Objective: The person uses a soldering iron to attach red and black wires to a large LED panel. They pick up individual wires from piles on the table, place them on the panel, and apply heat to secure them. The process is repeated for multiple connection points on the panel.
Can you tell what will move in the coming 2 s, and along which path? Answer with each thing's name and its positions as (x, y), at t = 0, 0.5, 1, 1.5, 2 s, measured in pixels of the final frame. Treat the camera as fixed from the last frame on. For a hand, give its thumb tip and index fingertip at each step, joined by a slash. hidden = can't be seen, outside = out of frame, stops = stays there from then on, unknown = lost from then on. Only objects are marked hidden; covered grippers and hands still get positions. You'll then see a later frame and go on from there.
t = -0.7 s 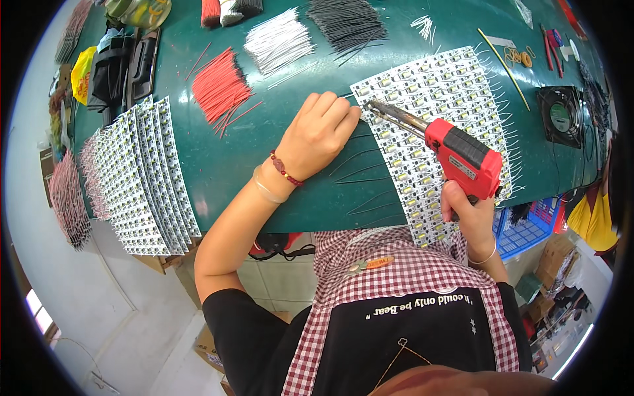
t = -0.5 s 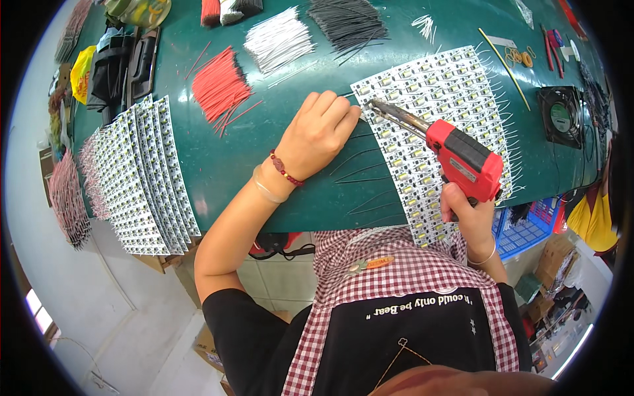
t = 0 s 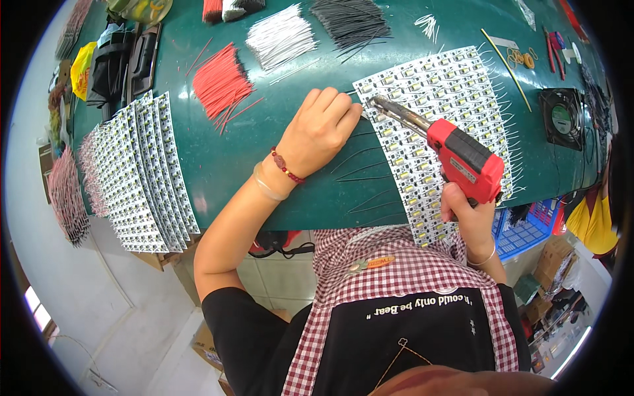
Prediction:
red and black soldering gun: (459, 156) (477, 162) (464, 169) (465, 171) (482, 170)
right hand: (447, 182)/(442, 169) (461, 192)/(455, 197) (449, 197)/(446, 186) (447, 203)/(449, 188) (465, 200)/(459, 185)

